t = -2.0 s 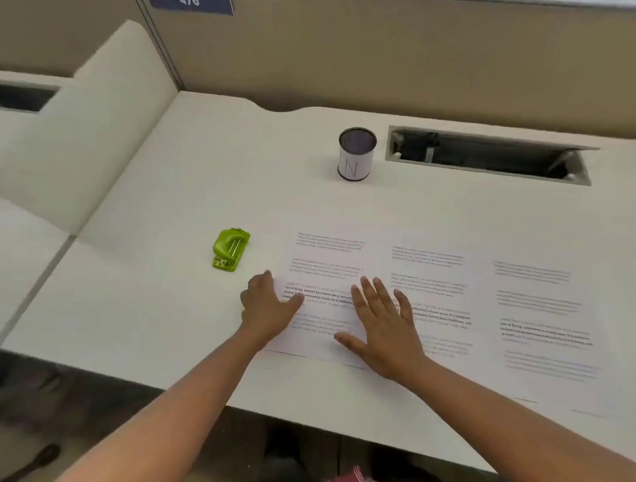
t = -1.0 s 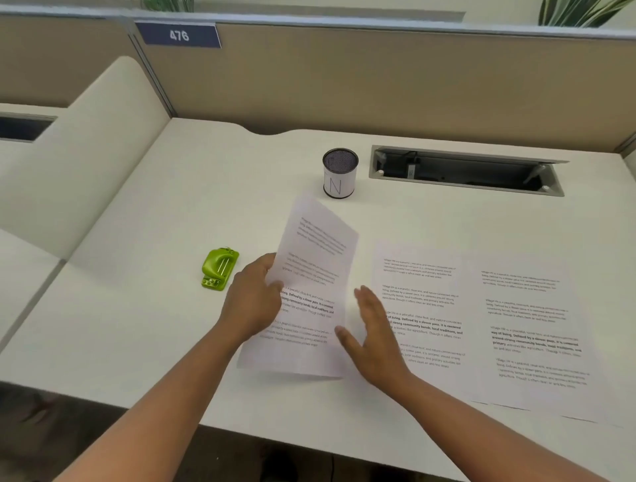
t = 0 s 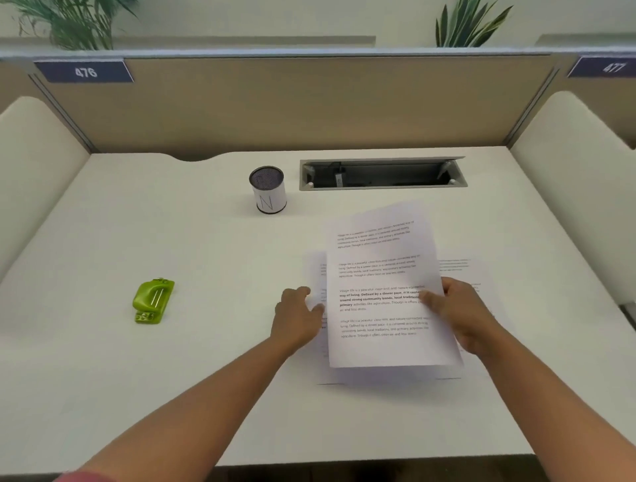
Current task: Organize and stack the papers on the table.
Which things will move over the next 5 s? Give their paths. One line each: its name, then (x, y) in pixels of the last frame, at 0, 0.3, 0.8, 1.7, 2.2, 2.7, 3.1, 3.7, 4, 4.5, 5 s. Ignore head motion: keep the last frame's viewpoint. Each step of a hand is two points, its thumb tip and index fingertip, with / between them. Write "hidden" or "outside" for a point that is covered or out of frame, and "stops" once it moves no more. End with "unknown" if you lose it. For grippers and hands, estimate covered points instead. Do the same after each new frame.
printed white paper sheet: (386, 288) (411, 292) (411, 296) (379, 281) (373, 275) hidden hidden hidden hidden hidden hidden
printed white paper sheet: (322, 288) (351, 317) (354, 318) (272, 243) (268, 227) (315, 265) (339, 273) (381, 300) (395, 299) (390, 296) (316, 273)
printed white paper sheet: (462, 273) (462, 273) (462, 273) (462, 273) (462, 273) (462, 273) (462, 273) (462, 273) (556, 297) (551, 300) (515, 234)
left hand: (322, 304)/(305, 291) (353, 309)/(307, 294) (337, 317)/(306, 293) (257, 214)/(264, 235) (249, 210)/(263, 220) (272, 256)/(277, 254) (290, 264)/(288, 261) (314, 287)/(318, 277) (317, 288)/(318, 279) (308, 282)/(311, 274) (259, 256)/(265, 250)
right hand: (421, 294)/(416, 290) (448, 300)/(443, 294) (446, 303)/(441, 295) (417, 286)/(408, 282) (396, 279)/(386, 274) (372, 287)/(361, 279) (380, 288)/(370, 276) (468, 308)/(492, 298) (475, 329)/(505, 325) (482, 327)/(483, 318) (465, 271)/(457, 266)

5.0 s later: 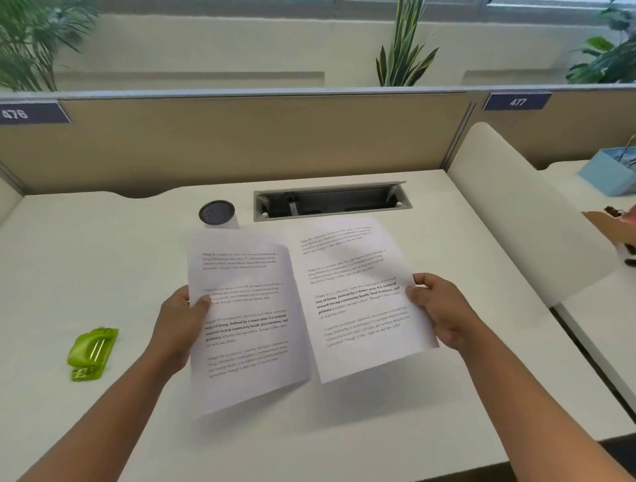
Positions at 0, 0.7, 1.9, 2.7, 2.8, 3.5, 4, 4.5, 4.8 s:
printed white paper sheet: (358, 291) (266, 296) (257, 305) (251, 305) (252, 301) (205, 255) (207, 292) (233, 299) (235, 292)
left hand: (207, 295)/(212, 288) (213, 273)/(234, 269) (244, 307)/(247, 295) (241, 315)/(244, 300) (242, 313)/(245, 301) (219, 288)/(215, 274) (181, 291)/(131, 288) (199, 299)/(199, 285) (202, 310)/(206, 299)
right hand: (408, 291)/(400, 287) (323, 297)/(320, 283) (315, 313)/(304, 299) (311, 322)/(296, 310) (311, 321)/(298, 310) (281, 313)/(284, 290) (314, 298)/(305, 288) (325, 301)/(315, 294) (323, 309)/(314, 300)

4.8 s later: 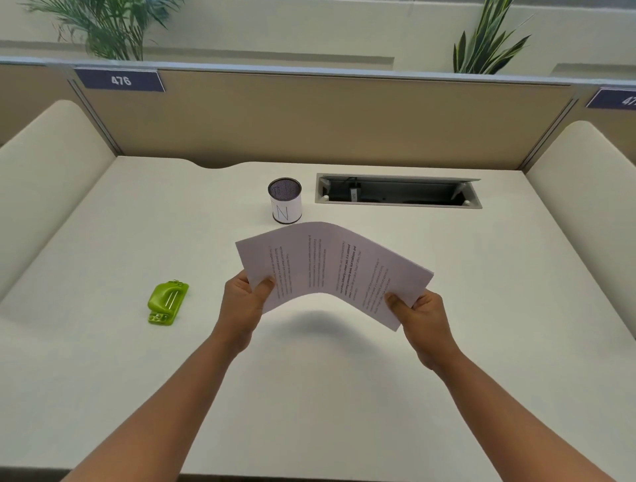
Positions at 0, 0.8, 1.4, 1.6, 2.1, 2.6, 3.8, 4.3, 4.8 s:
printed white paper sheet: (332, 262) (333, 281) (321, 273) (311, 256) (338, 241) (334, 257) (330, 270) (332, 269) (297, 231)
left hand: (272, 279)/(277, 269) (279, 301)/(285, 291) (265, 277)/(267, 273) (264, 275)/(263, 265) (293, 279)/(289, 266) (294, 263)/(280, 227) (293, 280)/(299, 269) (293, 280)/(298, 274) (285, 267)/(282, 250)
right hand: (389, 297)/(382, 287) (379, 322)/(371, 313) (389, 288)/(390, 275) (385, 279)/(390, 286) (354, 276)/(357, 258) (369, 278)/(359, 265) (358, 295)/(347, 291) (358, 296)/(348, 290) (350, 295)/(356, 284)

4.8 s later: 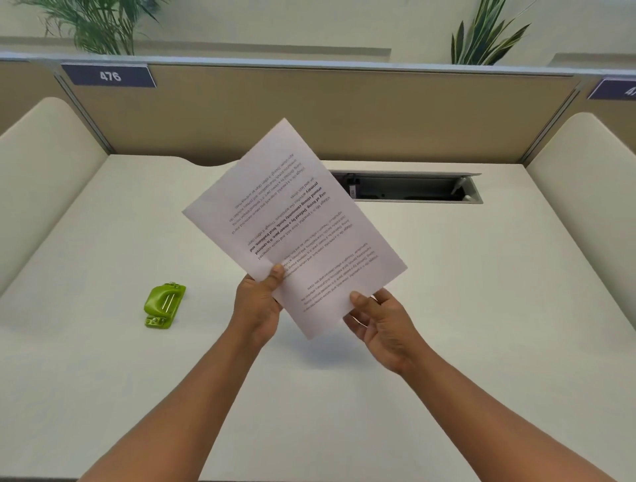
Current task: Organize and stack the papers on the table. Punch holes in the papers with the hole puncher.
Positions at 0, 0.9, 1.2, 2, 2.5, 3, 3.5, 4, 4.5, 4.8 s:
printed white paper sheet: (296, 232) (316, 274) (318, 257) (325, 264) (323, 267) (320, 268) (299, 252) (303, 259) (294, 294) (249, 314)
left hand: (284, 268)/(280, 251) (260, 262)/(250, 244) (263, 272)/(266, 263) (280, 295)/(283, 284) (279, 297)/(279, 287) (268, 292)/(272, 285) (269, 302)/(264, 284) (276, 311)/(270, 292) (189, 295)/(185, 289) (156, 293)/(144, 294)
right hand: (351, 297)/(357, 285) (379, 285)/(370, 275) (377, 289)/(369, 283) (370, 316)/(359, 310) (370, 321)/(360, 314) (378, 309)/(366, 296) (344, 291)/(353, 285) (326, 291)/(324, 280) (321, 305)/(315, 297) (283, 316)/(277, 311)

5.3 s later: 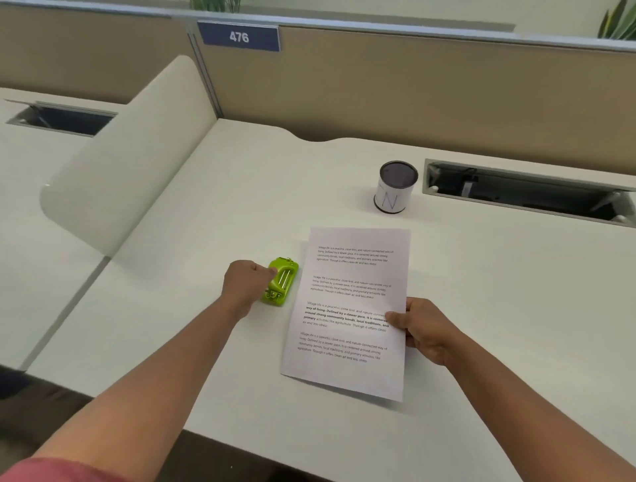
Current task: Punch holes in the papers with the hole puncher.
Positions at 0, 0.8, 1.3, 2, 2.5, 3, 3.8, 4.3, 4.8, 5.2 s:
printed white paper sheet: (350, 306) (476, 331) (461, 324) (458, 322) (456, 321) (455, 324) (455, 325) (455, 325) (455, 323) (459, 322)
green hole puncher: (279, 280) (409, 304) (406, 302) (410, 303) (410, 304) (411, 305) (413, 306) (411, 304) (416, 305) (418, 307)
left hand: (278, 271)/(268, 281) (405, 294)/(384, 306) (402, 295)/(389, 304) (402, 296)/(392, 302) (402, 297)/(393, 303) (402, 296)/(393, 303) (420, 305)/(392, 289) (417, 304)/(383, 289) (426, 303)/(390, 295) (423, 301)/(393, 295)
right hand: (393, 318)/(385, 311) (522, 350)/(509, 340) (504, 341)/(493, 333) (500, 338)/(489, 328) (499, 337)/(488, 328) (498, 339)/(487, 330) (498, 338)/(486, 329) (497, 338)/(485, 329) (500, 338)/(488, 329) (505, 338)/(492, 328)

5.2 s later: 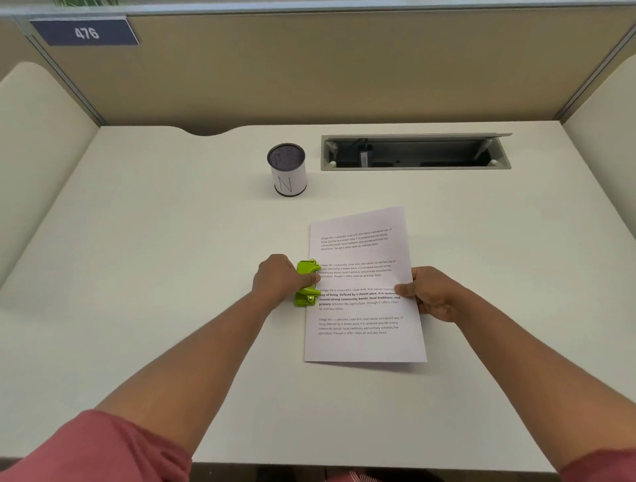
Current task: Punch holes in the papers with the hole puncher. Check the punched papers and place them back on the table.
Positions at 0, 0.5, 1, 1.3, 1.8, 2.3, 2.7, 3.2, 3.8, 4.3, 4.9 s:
printed white paper sheet: (361, 286) (403, 280) (459, 254) (472, 269) (475, 268) (448, 216) (466, 214) (470, 254) (477, 247) (468, 250) (466, 257)
green hole puncher: (307, 283) (321, 286) stops
left hand: (321, 276)/(293, 276) (350, 258)/(319, 238) (409, 248)/(418, 246) (425, 262)/(437, 255) (422, 266)/(433, 256) (413, 254)/(419, 241) (436, 256)/(433, 236) (407, 236)/(361, 203) (410, 245)/(415, 234) (403, 261)/(404, 252) (401, 261)/(402, 251)
right hand: (398, 291)/(389, 285) (443, 291)/(433, 282) (502, 287)/(496, 274) (494, 301)/(490, 301) (496, 305)/(491, 294) (514, 302)/(519, 284) (494, 288)/(507, 266) (529, 295)/(531, 282) (525, 298)/(529, 286) (508, 308)/(511, 300) (510, 311)/(510, 298)

